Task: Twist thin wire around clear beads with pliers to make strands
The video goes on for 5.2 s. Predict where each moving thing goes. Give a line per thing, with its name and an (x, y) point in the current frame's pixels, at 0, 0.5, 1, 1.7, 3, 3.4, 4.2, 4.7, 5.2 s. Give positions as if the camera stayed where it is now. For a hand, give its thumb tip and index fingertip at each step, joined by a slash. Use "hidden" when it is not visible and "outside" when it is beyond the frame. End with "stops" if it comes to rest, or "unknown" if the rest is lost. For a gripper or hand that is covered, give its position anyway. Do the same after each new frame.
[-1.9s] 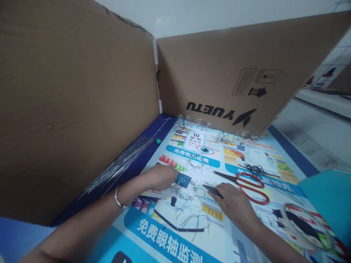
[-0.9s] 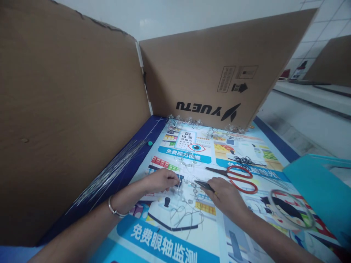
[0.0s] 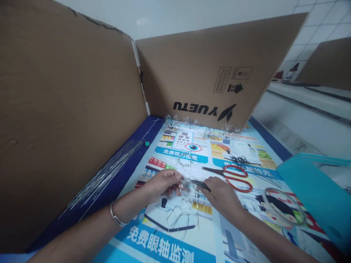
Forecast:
left hand: (183, 176)/(182, 181) (185, 179)/(182, 176) (186, 177)/(186, 179) (190, 174)/(189, 178) (187, 183)/(186, 177) (187, 180)/(186, 178) (186, 180)/(186, 177) (185, 180)/(185, 179) (187, 182)/(186, 183)
right hand: (200, 186)/(206, 192) (201, 184)/(207, 190) (201, 184)/(207, 189) (203, 181)/(207, 185) (203, 182)/(209, 187) (202, 183)/(208, 188) (203, 183)/(208, 188) (204, 185)/(209, 189) (210, 184)/(209, 189)

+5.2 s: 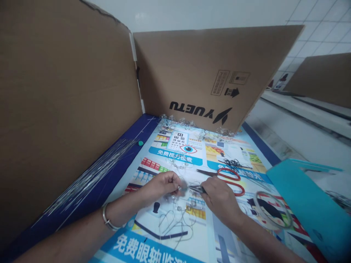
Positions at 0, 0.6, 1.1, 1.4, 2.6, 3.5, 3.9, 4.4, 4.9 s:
right hand: (205, 188)/(203, 192) (207, 185)/(199, 178) (208, 185)/(197, 180) stops

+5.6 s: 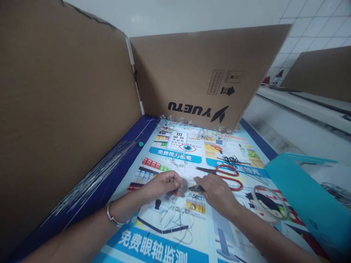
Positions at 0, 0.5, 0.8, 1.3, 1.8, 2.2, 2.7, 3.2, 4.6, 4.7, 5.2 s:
left hand: (183, 184)/(181, 186) (184, 184)/(182, 186) (184, 184)/(182, 186) (183, 185)/(182, 186) (183, 185)/(183, 186) (183, 185)/(183, 186) (183, 185)/(184, 187) (183, 185)/(183, 186) (184, 190)/(184, 190) (184, 191)/(184, 191) (183, 188)/(183, 191)

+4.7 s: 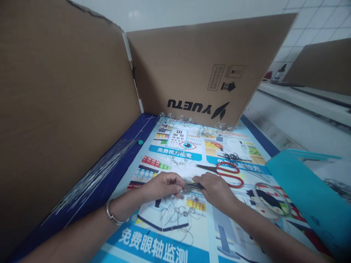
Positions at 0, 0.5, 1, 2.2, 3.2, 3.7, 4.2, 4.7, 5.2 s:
black needle-nose pliers: (198, 186) (199, 188) (198, 190) (194, 191) stops
right hand: (205, 186)/(194, 180) (205, 186)/(194, 182) (208, 187)/(200, 183) (207, 190)/(202, 192) (208, 191)/(204, 192) (207, 191)/(204, 193) (206, 191)/(203, 193) (206, 193)/(202, 194) (206, 193)/(202, 197)

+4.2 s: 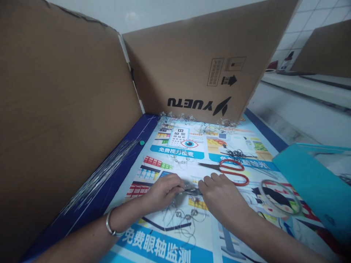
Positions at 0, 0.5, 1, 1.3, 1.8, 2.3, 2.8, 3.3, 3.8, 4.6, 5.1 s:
left hand: (182, 187)/(183, 192) (181, 188)/(182, 192) (180, 188)/(181, 193) (181, 187)/(180, 192) (183, 187)/(181, 192) (178, 189)/(177, 193) (177, 190)/(176, 195) (175, 192)/(176, 197) (177, 190)/(175, 195) (176, 190)/(179, 194) (174, 192)/(181, 198)
right hand: (209, 190)/(205, 192) (208, 192)/(204, 193) (208, 192)/(205, 196) (208, 191)/(205, 195) (207, 191)/(204, 192) (202, 191)/(200, 193) (202, 193)/(200, 196) (202, 195)/(200, 199) (204, 193)/(203, 196) stops

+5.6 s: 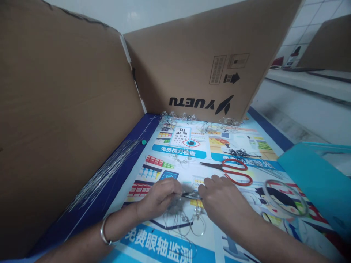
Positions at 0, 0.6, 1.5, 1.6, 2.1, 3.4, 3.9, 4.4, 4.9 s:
black needle-nose pliers: (196, 196) (196, 196) (196, 196) (196, 196) (204, 191) (201, 196) (200, 197) (206, 200) (193, 208)
wire strand with clear beads: (183, 216) (183, 217) (181, 217) (181, 217) (181, 212) (181, 214) (181, 215) (175, 215) (170, 215)
left hand: (175, 192)/(181, 199) (176, 194)/(181, 201) (177, 194)/(181, 199) (177, 193)/(181, 199) (178, 189)/(179, 192) (180, 191)/(182, 194) (183, 189)/(183, 196) (181, 188)/(181, 193) (177, 184)/(178, 189)
right hand: (210, 196)/(206, 199) (209, 196)/(206, 200) (209, 197)/(205, 200) (209, 196)/(205, 200) (212, 192)/(211, 195) (211, 196)/(210, 198) (210, 195)/(208, 198) (209, 202)/(212, 204) (196, 209)/(195, 211)

